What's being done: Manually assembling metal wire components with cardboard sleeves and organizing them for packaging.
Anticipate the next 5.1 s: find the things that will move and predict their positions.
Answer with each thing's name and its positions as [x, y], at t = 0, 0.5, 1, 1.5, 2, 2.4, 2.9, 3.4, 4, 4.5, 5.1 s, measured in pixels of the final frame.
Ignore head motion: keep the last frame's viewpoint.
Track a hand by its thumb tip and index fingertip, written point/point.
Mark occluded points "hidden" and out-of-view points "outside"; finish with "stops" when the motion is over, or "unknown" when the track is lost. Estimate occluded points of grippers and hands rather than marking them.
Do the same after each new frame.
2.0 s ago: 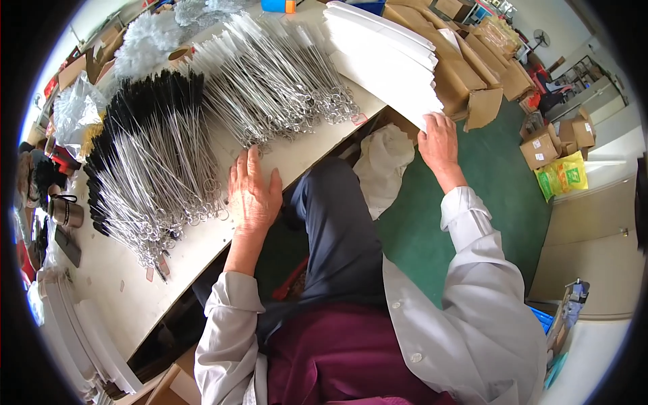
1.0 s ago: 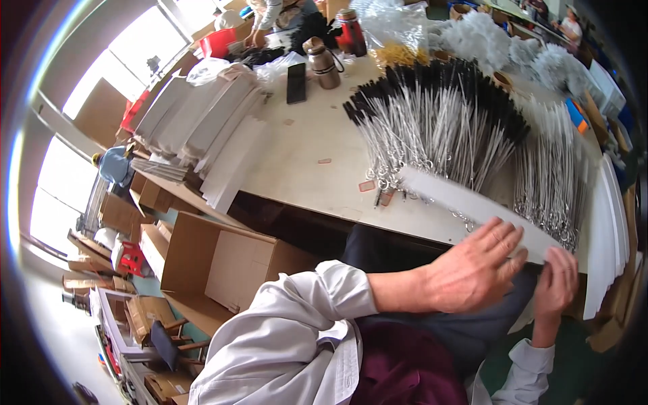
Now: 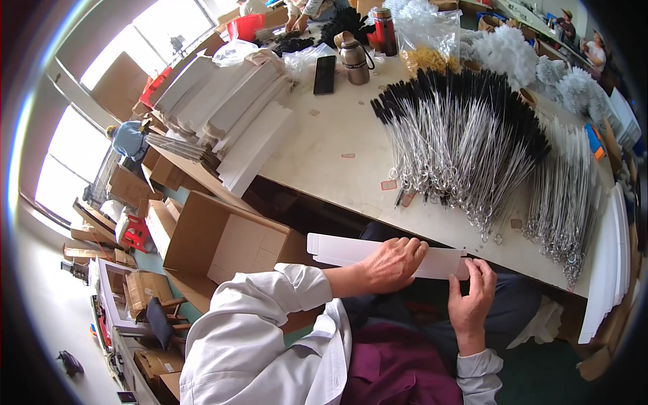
long white cardboard sleeve: [388, 257] [386, 267] [369, 264] [374, 267] [382, 269] [383, 268] [388, 267] [403, 269] [414, 273] stops
left hand: [412, 275]/[424, 247] [417, 286]/[430, 253] [416, 276]/[427, 252] [417, 287]/[430, 263] [411, 296]/[428, 268] [409, 288]/[424, 263] [418, 292]/[434, 264] [411, 291]/[429, 261] [476, 247]/[497, 233] [483, 229]/[503, 221] [493, 227]/[509, 215]
right hand: [453, 278]/[468, 260] [442, 277]/[451, 264] [425, 286]/[439, 271] [435, 279]/[429, 281] [443, 282]/[433, 288] [447, 281]/[439, 280] [428, 293]/[443, 261] [426, 291]/[440, 259] [432, 297]/[448, 266] stops

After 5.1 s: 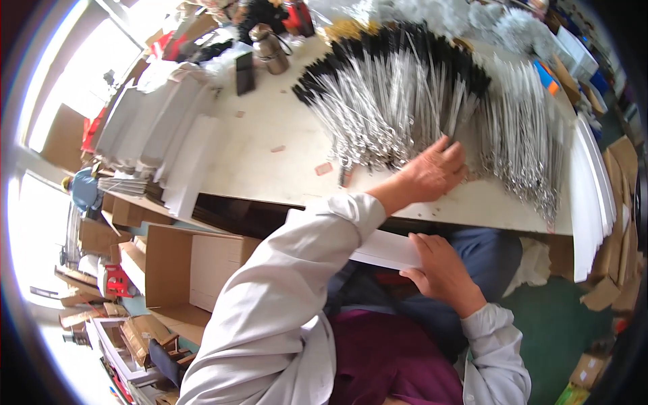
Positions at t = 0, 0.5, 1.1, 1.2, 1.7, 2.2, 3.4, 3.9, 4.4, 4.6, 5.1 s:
long white cardboard sleeve: [373, 246] [376, 224] [370, 214] [372, 208] [382, 193] [380, 195] [395, 209] [403, 212] [386, 233] [389, 224] [352, 261]
left hand: [447, 183]/[462, 166] [400, 252]/[404, 214] [388, 234]/[394, 196] [391, 229]/[397, 191] [388, 215]/[389, 178] [386, 210]/[386, 177] [328, 217]/[339, 191] [332, 221]/[341, 193] [388, 252]/[386, 221] [392, 245]/[384, 213] [391, 260]/[386, 230]
right hand: [404, 273]/[413, 235] [419, 255]/[429, 215] [418, 239]/[424, 201] [422, 232]/[427, 195] [429, 216]/[430, 184] [428, 211]/[424, 185] [441, 226]/[451, 197] [450, 224]/[456, 200] [410, 244]/[410, 219] [427, 240]/[441, 219] [411, 252]/[414, 239]

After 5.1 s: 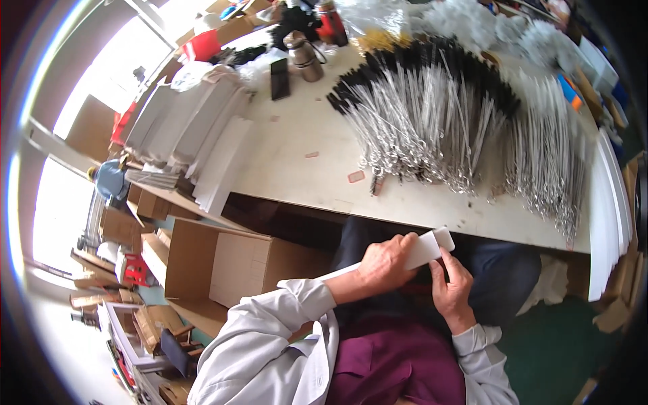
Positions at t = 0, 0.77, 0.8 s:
long white cardboard sleeve: [377, 265] [386, 276] [386, 276]
left hand: [415, 267]/[412, 237] [424, 280]/[422, 242] [424, 281]/[422, 242]
right hand: [434, 260]/[438, 248] [430, 260]/[426, 269] [429, 261]/[426, 269]

